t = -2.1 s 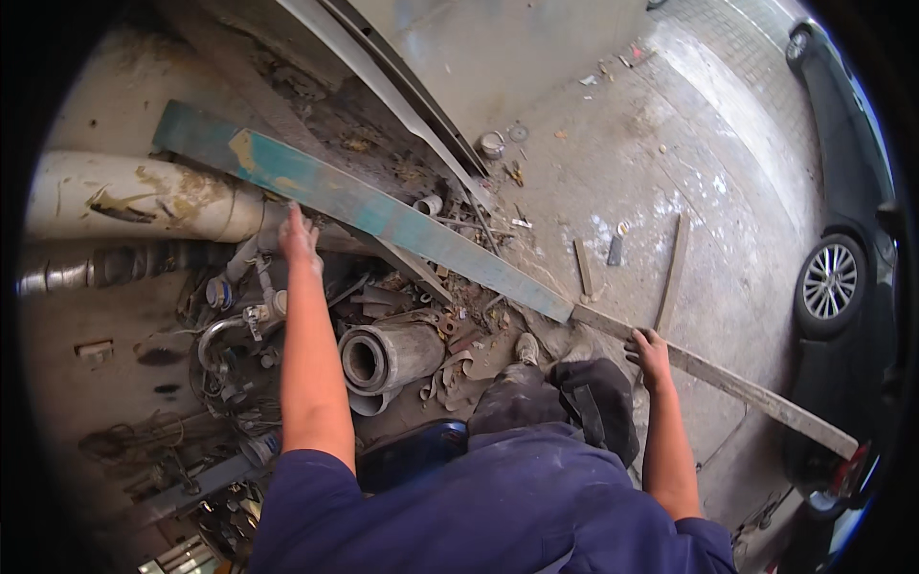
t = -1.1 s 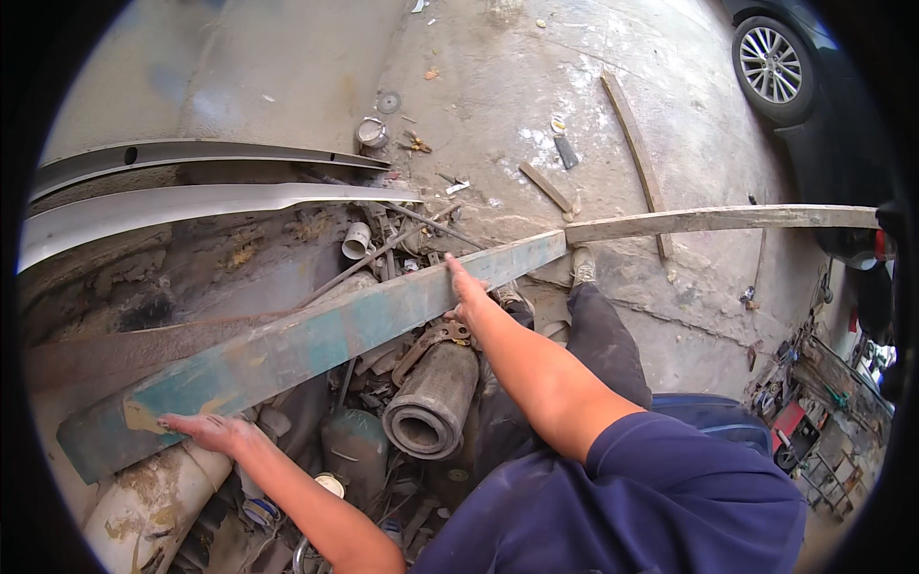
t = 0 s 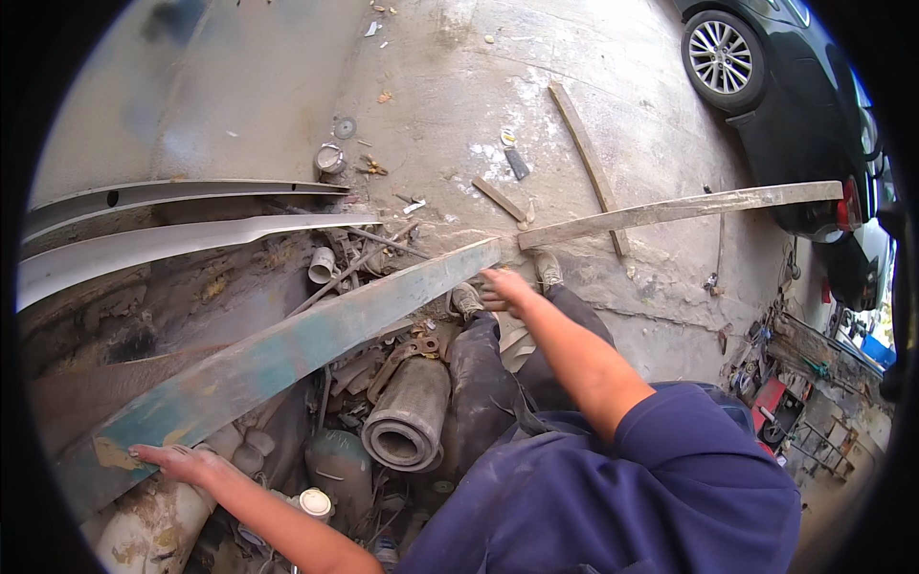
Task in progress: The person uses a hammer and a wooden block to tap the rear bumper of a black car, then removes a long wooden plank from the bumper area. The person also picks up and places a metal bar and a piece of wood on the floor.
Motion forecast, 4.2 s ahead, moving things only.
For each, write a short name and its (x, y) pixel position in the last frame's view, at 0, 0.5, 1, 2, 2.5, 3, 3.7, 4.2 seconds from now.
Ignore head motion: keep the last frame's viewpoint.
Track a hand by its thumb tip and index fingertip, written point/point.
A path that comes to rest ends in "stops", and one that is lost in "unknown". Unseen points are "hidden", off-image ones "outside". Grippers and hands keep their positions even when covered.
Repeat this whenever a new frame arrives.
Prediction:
teal painted wooden plank: (316, 337) (399, 300) (532, 252) stops
long pale wooden plank: (682, 208) (682, 208) (665, 222) (669, 231) (690, 231) (684, 216) (717, 202) (722, 204)
left hand: (132, 449)/(137, 442) (157, 423)/(169, 432) (479, 354)/(450, 352) (540, 340)/(514, 335) (544, 296)/(523, 290) (685, 210)/(677, 196) (772, 215)/(774, 190) (769, 216)/(771, 194)
right hand: (479, 269)/(483, 274) (710, 233)/(705, 245) (756, 193)/(742, 199) (766, 205)/(752, 211) (738, 210)/(721, 223) (730, 204)/(714, 209) (777, 221)/(772, 217) (806, 201)/(796, 203)

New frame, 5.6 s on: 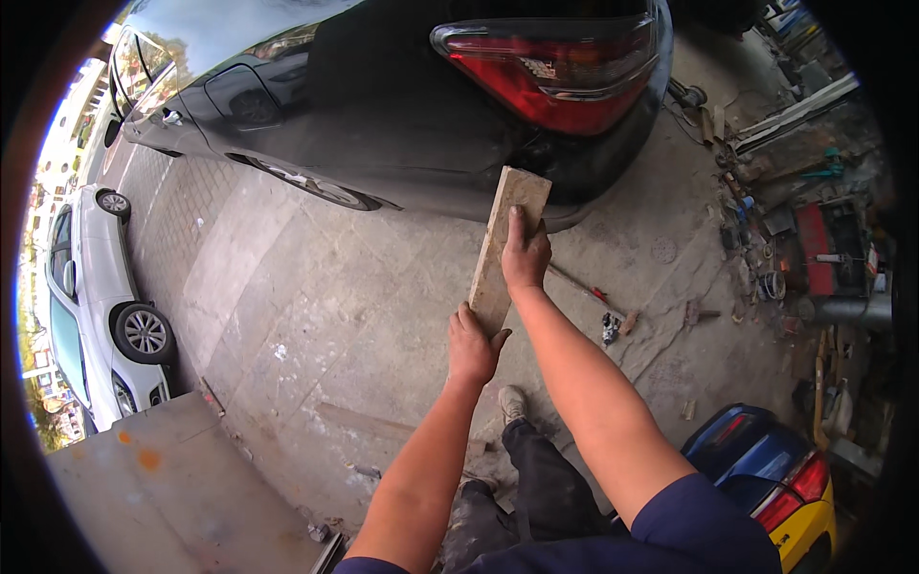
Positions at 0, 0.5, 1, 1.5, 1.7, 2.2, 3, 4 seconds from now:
long pale wooden plank: (482, 319) (483, 319) (483, 316) (486, 297) (486, 292) (473, 338) (477, 356) (460, 378)
left hand: (505, 333)/(464, 303) (504, 334)/(458, 299) (498, 325)/(453, 296) (506, 300)/(462, 271) (506, 285)/(460, 261) (507, 270)/(466, 253) (588, 181)/(526, 165) (527, 182)/(503, 172)
right hand: (516, 207)/(521, 217) (514, 209)/(519, 216) (509, 212)/(517, 217) (518, 224)/(532, 221) (517, 223)/(531, 220) (582, 249)/(590, 248) (720, 323)/(714, 328) (729, 303)/(724, 304)

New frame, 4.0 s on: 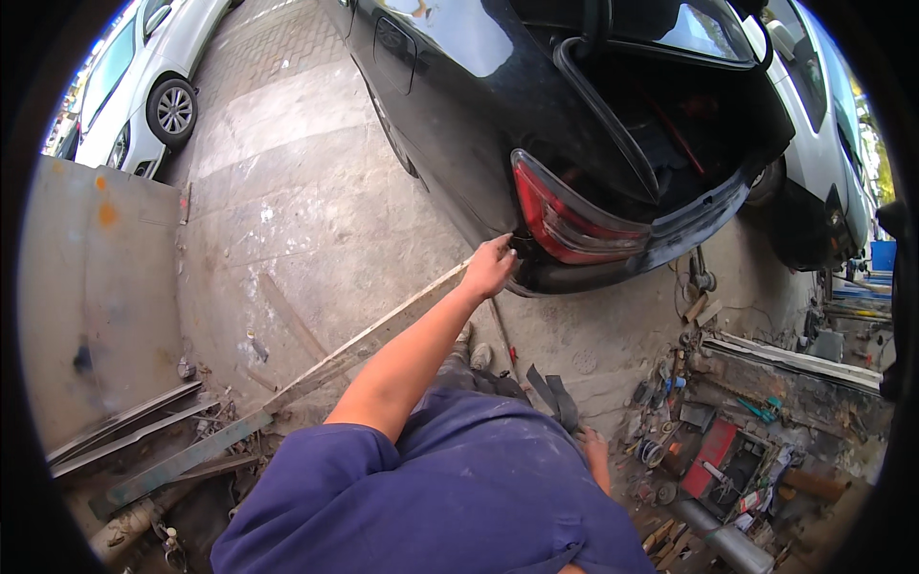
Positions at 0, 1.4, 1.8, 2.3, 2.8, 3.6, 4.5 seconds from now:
long pale wooden plank: (385, 330) (385, 324) (377, 329) (384, 312) (387, 308) stops
left hand: (511, 254)/(505, 236) (490, 259)/(476, 262) (487, 273)/(474, 261) (480, 268)/(467, 254) (482, 275)/(467, 253) (483, 280)/(472, 264) (478, 274)/(464, 261)
right hand: (587, 426)/(585, 425) (590, 383)/(587, 385) (512, 279)/(514, 279) (496, 259)/(508, 262) (498, 268)/(513, 270) (500, 274)/(513, 275) (495, 270)/(506, 276)

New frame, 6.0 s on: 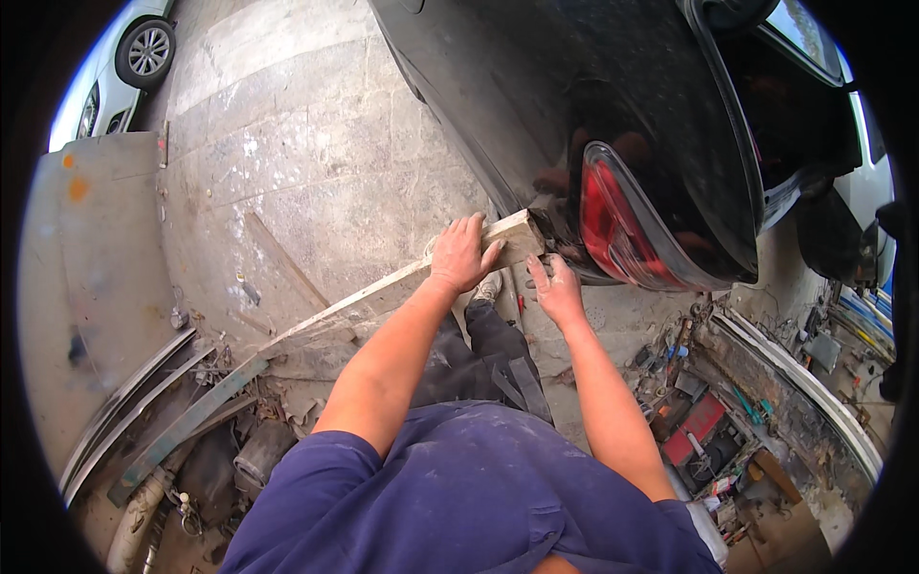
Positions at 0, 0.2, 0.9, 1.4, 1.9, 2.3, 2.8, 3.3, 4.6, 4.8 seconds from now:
long pale wooden plank: (391, 291) (391, 291) (396, 285) (408, 266) (467, 222) (433, 246) (428, 251) (419, 264) (434, 288) (430, 288)
left hand: (498, 243)/(480, 216) (505, 225)/(490, 212) (495, 215)/(486, 218) (479, 213)/(471, 214) (484, 201)/(473, 201) (491, 201)/(479, 205) (496, 203)/(482, 211) (503, 208)/(490, 196) (569, 231)/(538, 217) (557, 220)/(517, 212)
right hand: (529, 260)/(539, 266) (537, 265)/(542, 273) (565, 314)/(560, 324) (567, 323)/(567, 333) (569, 386)/(566, 391) (554, 416)/(547, 417) (548, 419)/(541, 419) (549, 415)/(543, 414) (538, 416)/(530, 416) (535, 420)/(527, 419)

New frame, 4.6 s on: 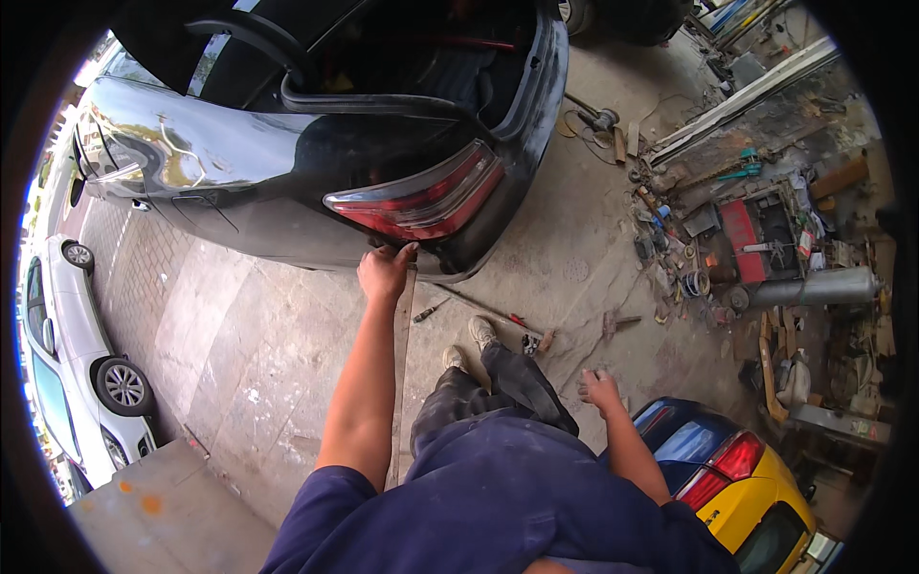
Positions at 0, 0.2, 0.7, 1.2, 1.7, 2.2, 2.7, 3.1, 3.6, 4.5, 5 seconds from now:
left hand: (416, 243)/(400, 257) (403, 246)/(387, 268) (381, 373)/(383, 396) (416, 417)/(406, 429) (544, 383)/(532, 388) (598, 306)/(586, 307) (599, 169)/(596, 181) (582, 145)/(575, 161) (566, 58)/(565, 66) (532, 33)/(531, 40) (531, 39)/(531, 38)
right hand: (584, 370)/(582, 377) (585, 375)/(583, 381) (580, 413)/(578, 422) (598, 381)/(594, 387) (656, 379)/(649, 382) (696, 334)/(689, 341) (711, 263)/(705, 272) (706, 216)/(700, 224) (706, 153)/(702, 155) (694, 97)/(691, 101) (693, 94)/(691, 98)

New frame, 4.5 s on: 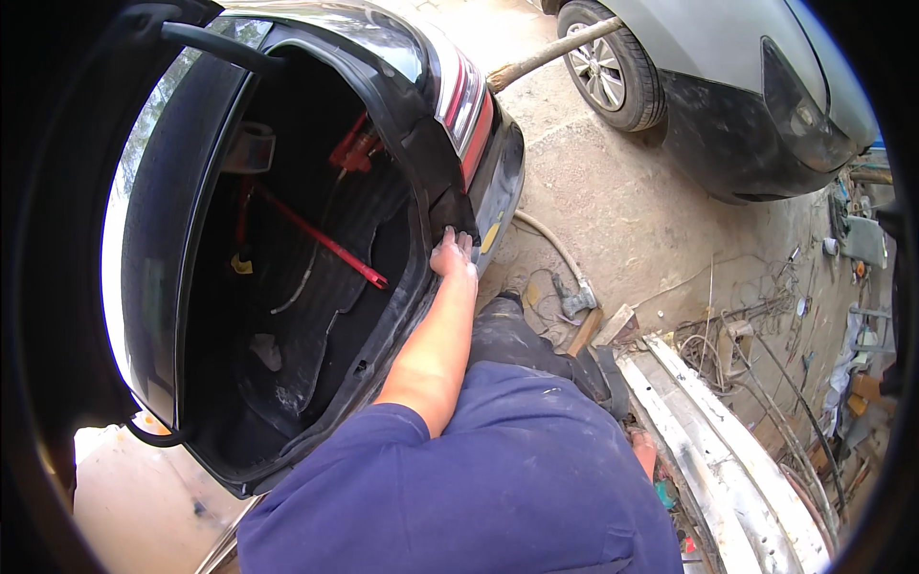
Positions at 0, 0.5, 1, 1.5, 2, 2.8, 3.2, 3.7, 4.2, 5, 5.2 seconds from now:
left hand: (449, 228)/(450, 232) (443, 238)/(444, 236) (451, 226)/(449, 229) (439, 230)/(447, 227) (437, 233)/(444, 229) (443, 225)/(451, 230) (440, 225)/(450, 228) (437, 229)/(447, 229) (445, 228)/(450, 237) (442, 234)/(426, 244) (438, 233)/(397, 226)

